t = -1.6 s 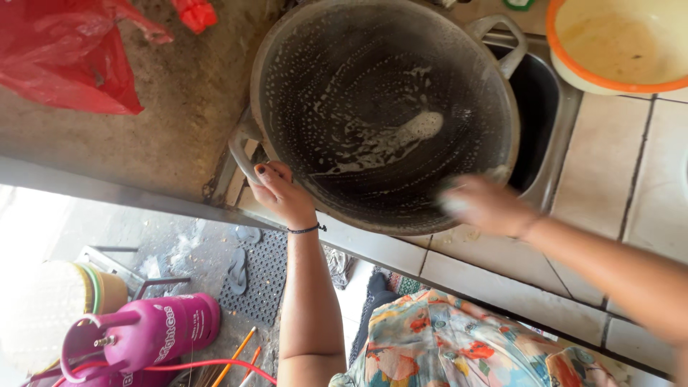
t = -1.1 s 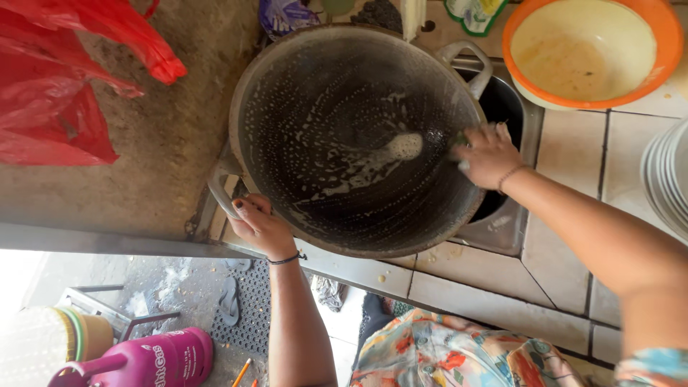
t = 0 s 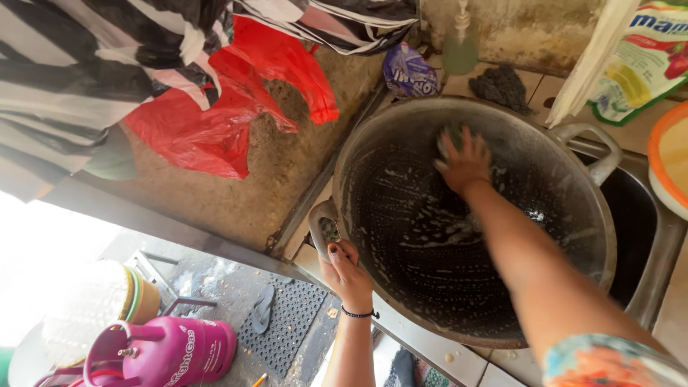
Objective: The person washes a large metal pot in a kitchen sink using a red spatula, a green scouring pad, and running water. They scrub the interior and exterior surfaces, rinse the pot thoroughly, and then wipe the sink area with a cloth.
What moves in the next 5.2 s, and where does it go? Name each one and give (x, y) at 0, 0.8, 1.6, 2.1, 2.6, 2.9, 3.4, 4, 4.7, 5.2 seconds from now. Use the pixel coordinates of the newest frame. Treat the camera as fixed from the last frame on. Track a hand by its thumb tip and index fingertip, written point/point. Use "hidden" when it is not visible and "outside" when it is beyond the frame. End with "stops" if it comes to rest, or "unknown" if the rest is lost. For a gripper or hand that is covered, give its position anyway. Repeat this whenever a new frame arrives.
large metal wok: (473, 223) (488, 238) (490, 234) (479, 237) (480, 237) (480, 237) (480, 237) (480, 237) (466, 235) (437, 236)
green scouring pad: (451, 141) (546, 237) (548, 249) outside stops
left hand: (329, 247)/(345, 254) (324, 226)/(339, 243) (325, 221)/(340, 241) (319, 219)/(322, 217) (319, 254)/(296, 242) (444, 203)/(438, 178) (501, 157)/(496, 156) (526, 138)/(515, 133) (311, 208)/(313, 205) (280, 202)/(295, 203)
right hand: (433, 164)/(442, 131) (552, 265)/(531, 244) (588, 262)/(549, 248) outside outside (618, 7)/(604, 21) (502, 150)/(493, 158) (509, 160)/(498, 156) (639, 196)/(630, 192) (611, 203)/(592, 206)

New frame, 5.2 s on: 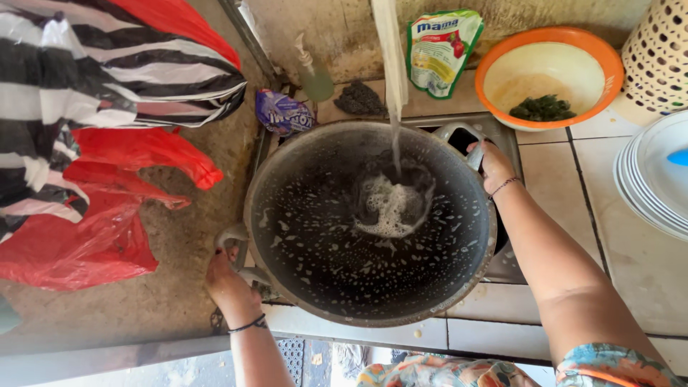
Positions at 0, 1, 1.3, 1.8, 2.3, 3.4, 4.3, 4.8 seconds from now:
large metal wok: (370, 223) (450, 225) (471, 218) (491, 180) (488, 174) (426, 243) (390, 239) (358, 230)
left hand: (218, 254)/(233, 249) (274, 211)/(279, 217) (295, 197)/(299, 205) (351, 186)/(351, 191) (359, 187)/(359, 199) (248, 193)/(258, 198) (217, 216)/(208, 203) (205, 235)/(174, 224)
right hand: (484, 141)/(473, 148) (619, 133)/(606, 141) (674, 106)/(641, 97) (652, 46)/(618, 47) (574, 50)/(547, 53) (626, 162)/(610, 174) (529, 166)/(513, 165) (464, 159)/(456, 165)

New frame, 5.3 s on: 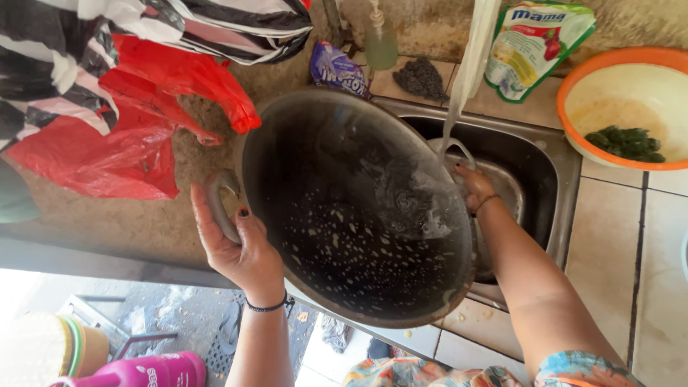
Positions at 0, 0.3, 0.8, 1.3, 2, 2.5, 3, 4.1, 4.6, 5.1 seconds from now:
large metal wok: (356, 207) (357, 199) (370, 181) (389, 148) (379, 155) (367, 170) (370, 158) (370, 208) (405, 217) (454, 172)
left hand: (245, 213)/(193, 188) (248, 218)/(198, 199) (248, 215)/(203, 207) (267, 186)/(226, 186) (261, 194)/(229, 186) (267, 218)/(225, 201) (297, 232)/(268, 214) (229, 236)/(193, 220) (234, 239)/(210, 218) (294, 206)/(265, 195)
right hand: (458, 165)/(456, 166) (475, 144)/(464, 157) (528, 125)/(506, 136) (563, 101)/(539, 117) (518, 117)/(505, 127) (474, 140)/(490, 125) (479, 209)/(476, 205) (491, 222)/(485, 220) (554, 223)/(555, 222) (587, 217)/(596, 215)

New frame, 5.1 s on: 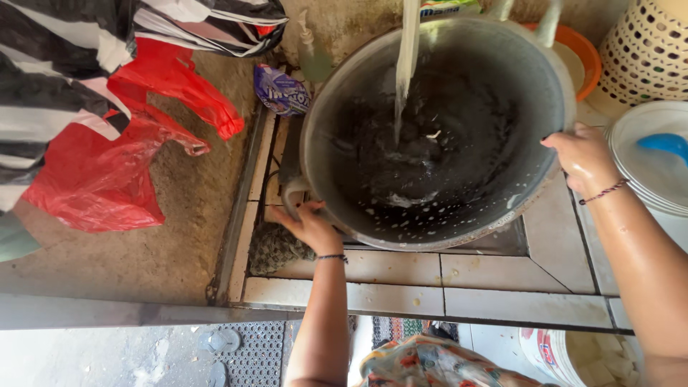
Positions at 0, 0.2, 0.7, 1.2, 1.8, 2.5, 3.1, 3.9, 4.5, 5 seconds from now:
large metal wok: (437, 133) (439, 122) (451, 95) (462, 90) (453, 79) (390, 84) (346, 95) (355, 121) (413, 118) (413, 118)
left hand: (304, 205)/(271, 207) (311, 197)/(279, 200) (335, 182)/(318, 193) (347, 188)/(348, 194) (304, 168)/(320, 179) (259, 193)/(282, 183) (229, 210)/(249, 201) (247, 200)/(260, 201) (340, 191)/(314, 178) (390, 183)/(373, 166)
right hand: (546, 140)/(551, 138) (544, 135)/(544, 127) (540, 132)/(543, 123) (546, 131)/(547, 128) (536, 135)/(539, 123) (481, 137)/(483, 130) (437, 146)/(435, 146) (434, 161)/(446, 140) (400, 188)/(389, 168) (419, 169)/(408, 151)

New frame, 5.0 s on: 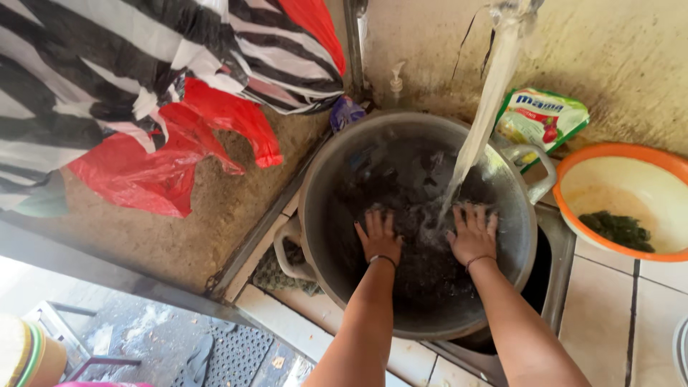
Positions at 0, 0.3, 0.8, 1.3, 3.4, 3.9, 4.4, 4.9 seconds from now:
large metal wok: (417, 225) (417, 225) (421, 233) (404, 286) (467, 356) outside outside outside
left hand: (405, 240)/(398, 216) (408, 242)/(409, 224) (277, 237)/(262, 229) (269, 247)/(276, 260) (288, 333)/(290, 351) (285, 355)/(288, 375) (267, 383)/outside outside
right hand: (439, 241)/(437, 217) (438, 247)/(437, 220) (517, 269)/(542, 259) (532, 305)/(547, 286) unknown

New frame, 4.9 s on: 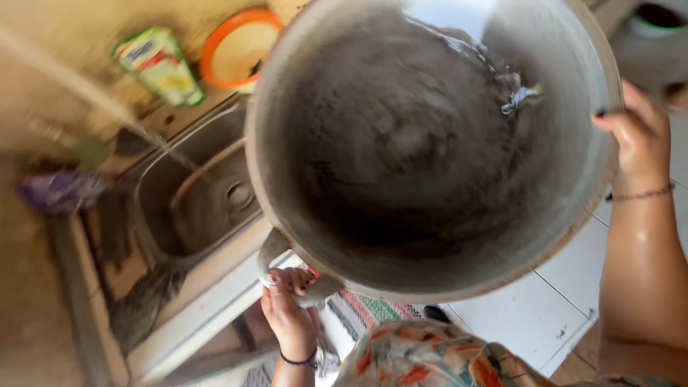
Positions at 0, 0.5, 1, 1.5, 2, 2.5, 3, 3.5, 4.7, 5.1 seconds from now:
large metal wok: (433, 140) (616, 234) (560, 205) (527, 191) (526, 196) (553, 230) hidden hidden hidden hidden
dark checkered cloth: (145, 306) (145, 306) (145, 306) (145, 306) (145, 306) (145, 306) (145, 306) (238, 269) (234, 285) (245, 263)
left hand: (271, 276)/(292, 284) (446, 216)/(451, 233) (447, 193)/(443, 204) (431, 199)/(429, 207) (431, 212)/(429, 219) (457, 280)/(439, 281) (352, 229)/(347, 215) (270, 267)/(241, 260) (291, 221)/(261, 209) (272, 271)/(237, 260)
right hand: (610, 125)/(600, 95) outside (651, 251)/(648, 243) (593, 226)/(595, 215) (587, 228)/(590, 222) (579, 226)/(587, 226) (463, 172)/(462, 167) (309, 175)/(309, 177) unknown

